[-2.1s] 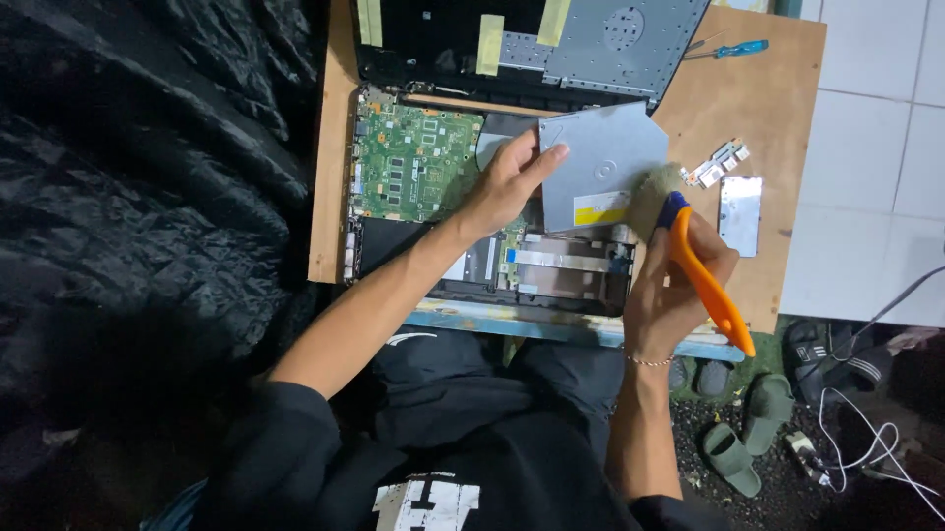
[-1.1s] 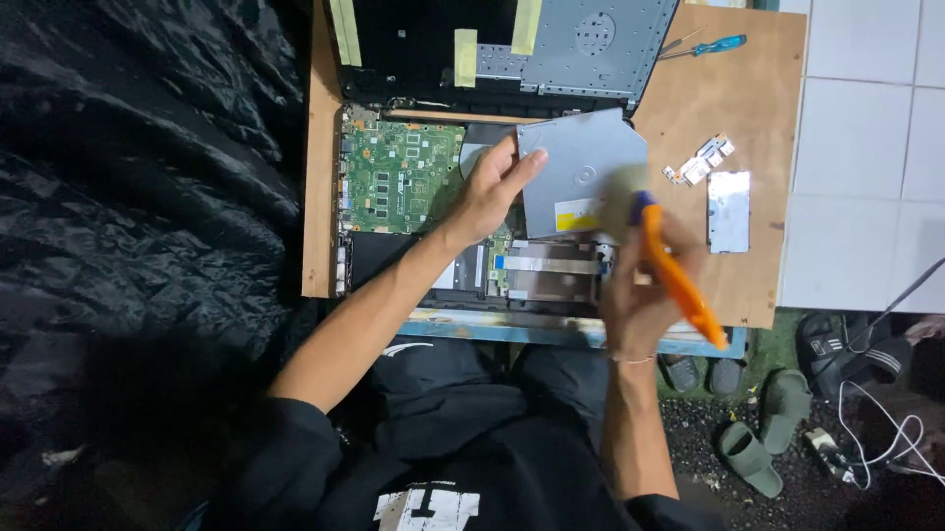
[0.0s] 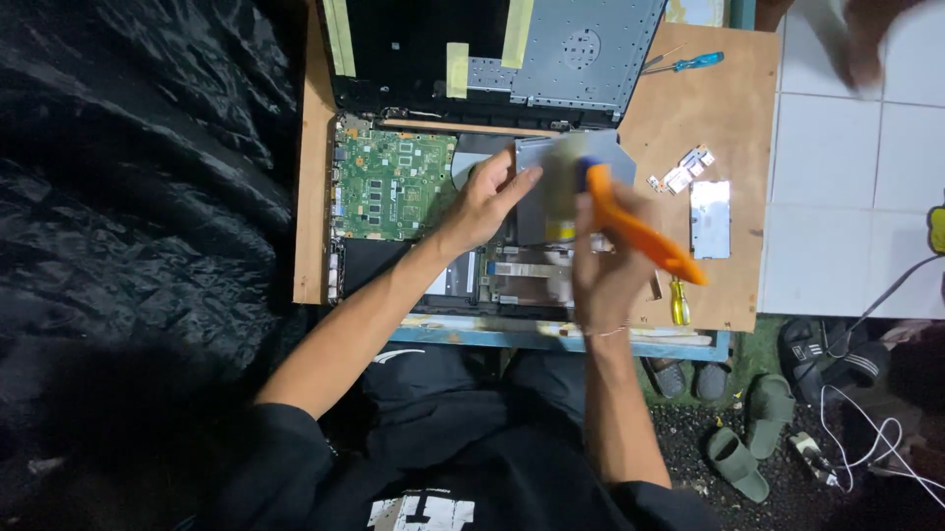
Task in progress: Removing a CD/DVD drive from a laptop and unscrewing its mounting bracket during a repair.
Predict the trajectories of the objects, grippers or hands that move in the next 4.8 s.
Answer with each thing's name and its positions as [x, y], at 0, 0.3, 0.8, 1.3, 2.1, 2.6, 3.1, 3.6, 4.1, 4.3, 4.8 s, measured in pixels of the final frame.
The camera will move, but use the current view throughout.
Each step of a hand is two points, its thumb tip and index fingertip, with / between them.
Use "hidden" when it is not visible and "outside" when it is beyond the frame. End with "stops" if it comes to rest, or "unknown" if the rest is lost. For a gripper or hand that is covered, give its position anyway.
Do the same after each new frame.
silver CD/DVD drive: [549, 187] [571, 185] [570, 175] [545, 204] [519, 202] [510, 204] [507, 194] [519, 206] [566, 193] [585, 190] [562, 200]
orange-handled paintbrush: [608, 207] [678, 199] [682, 226] [570, 312] [645, 281] [677, 242] [615, 188] stops
left hand: [532, 173]/[546, 163] [525, 176]/[534, 170] [527, 155]/[533, 144] [459, 144]/[549, 123] [488, 139]/[561, 124] [479, 151]/[565, 135] [466, 128]/[548, 108] [496, 137]/[526, 148] [507, 130]/[561, 137] [513, 212]/[545, 140] [556, 221]/[562, 191]
right hand: [579, 201]/[599, 186] [646, 187]/[673, 179] [701, 213]/[666, 195] [566, 259]/[572, 260] [610, 276]/[622, 278] [666, 243]/[668, 245] [588, 202]/[615, 188] [593, 213]/[623, 181] [626, 202]/[616, 190] [633, 204]/[639, 196] [621, 212]/[630, 181]

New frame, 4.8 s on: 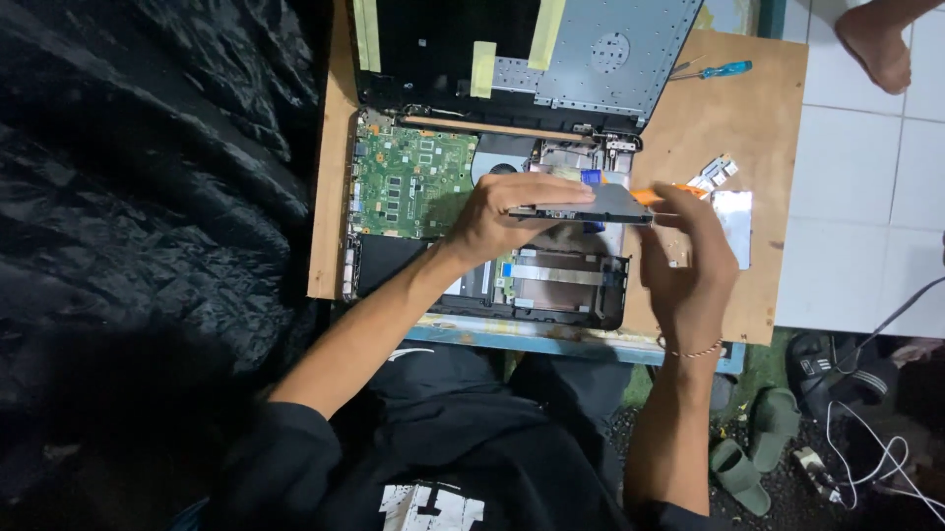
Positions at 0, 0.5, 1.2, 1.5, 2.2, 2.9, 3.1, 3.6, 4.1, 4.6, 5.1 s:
yellow-handled screwdriver: hidden [692, 278] [736, 288] [685, 283] [659, 247] [663, 255] [628, 262] [611, 264] [591, 269] [608, 276] [668, 249]
right hand: [644, 221]/[656, 190] [702, 291]/[715, 293] [716, 286]/[726, 258] [669, 268]/[632, 253] [641, 235]/[629, 223] [633, 241]/[646, 233] [604, 240]/[619, 235] [595, 230]/[600, 226] [584, 229]/[584, 229] [595, 238]/[598, 235] [645, 236]/[644, 225]

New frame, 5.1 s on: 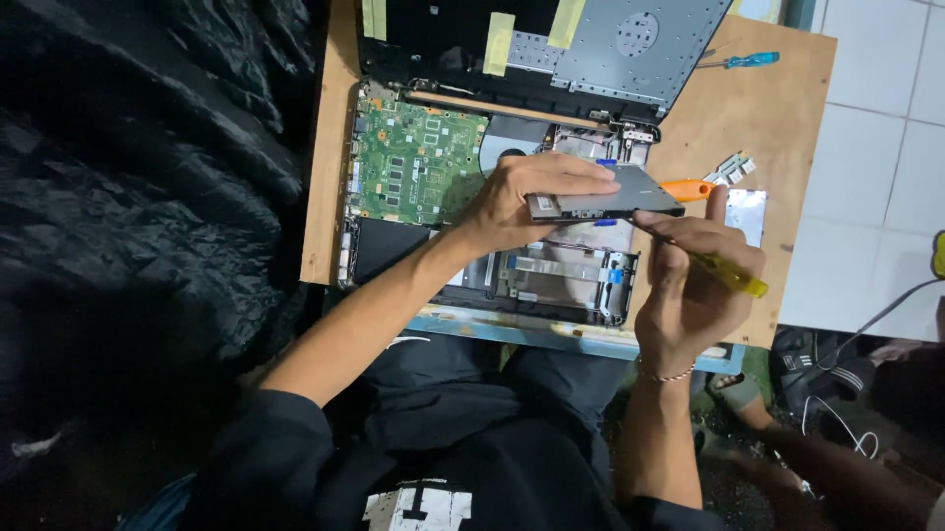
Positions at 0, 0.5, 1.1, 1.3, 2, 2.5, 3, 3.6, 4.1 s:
yellow-handled screwdriver: [712, 263] [674, 247] [661, 250] [659, 251] [656, 253] [649, 256] [630, 274] [599, 284] [599, 291]
right hand: [677, 242]/[676, 229] [639, 232]/[642, 227] [624, 233]/[630, 232] [624, 233]/[630, 233] [621, 232]/[628, 231] [615, 235]/[623, 232] [592, 248]/[600, 244] [570, 243]/[579, 248] [575, 250]/[582, 250]

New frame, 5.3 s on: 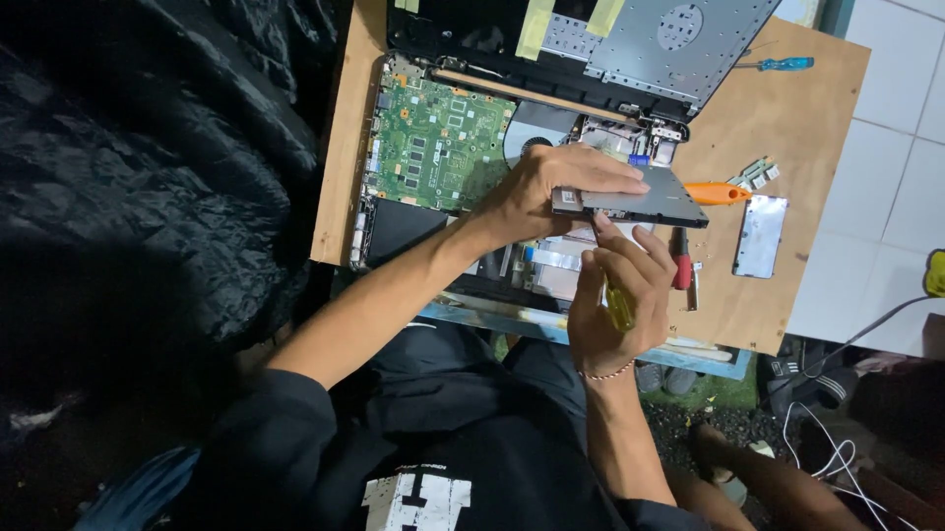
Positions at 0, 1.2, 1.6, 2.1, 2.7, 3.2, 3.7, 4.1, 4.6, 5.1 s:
yellow-handled screwdriver: [616, 294] [710, 300] [696, 297] [711, 315] [725, 305] [732, 298] [735, 274] [741, 279] [726, 295] [677, 286]
right hand: [591, 248]/[599, 245] [685, 265]/[695, 259] [678, 256]/[683, 254] [687, 271]/[699, 263] [708, 269]/[717, 266] [715, 260]/[722, 255] [718, 234]/[726, 237] [720, 238]/[723, 240] [691, 266]/[710, 260] [654, 248]/[660, 246]

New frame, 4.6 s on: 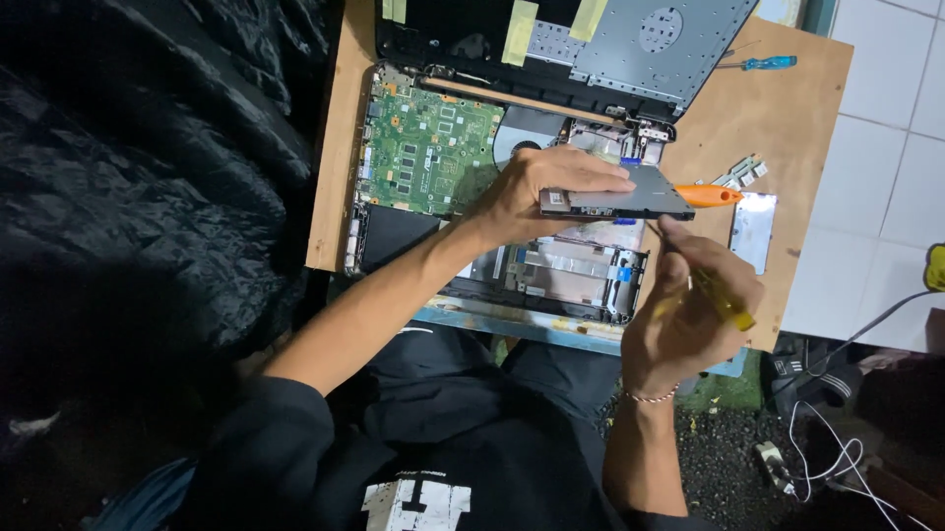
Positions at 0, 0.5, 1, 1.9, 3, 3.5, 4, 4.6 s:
yellow-handled screwdriver: [710, 288] [663, 281] [642, 282] [606, 282] [618, 273] [629, 248] [647, 313] [655, 267]
right hand: [675, 260]/[694, 254] [639, 245]/[644, 242] [621, 236]/[622, 238] [604, 236]/[603, 228] [614, 227]/[618, 221] [614, 213]/[623, 211] [623, 269]/[629, 259] [624, 243]/[639, 234]

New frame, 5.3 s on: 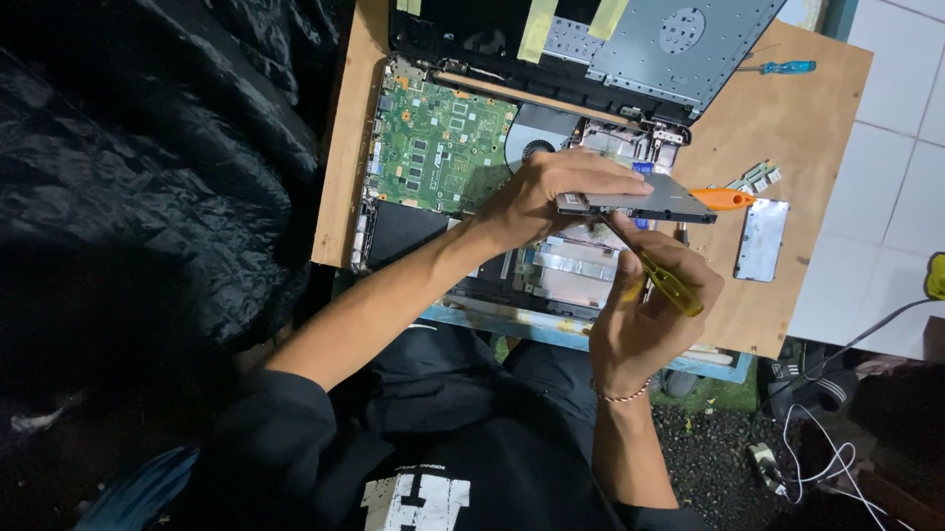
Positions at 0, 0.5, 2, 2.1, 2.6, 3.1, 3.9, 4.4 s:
yellow-handled screwdriver: [661, 276] [618, 287] [663, 285] stops
right hand: [631, 248]/[645, 246] [601, 241]/[610, 243] [638, 242]/[651, 243] stops

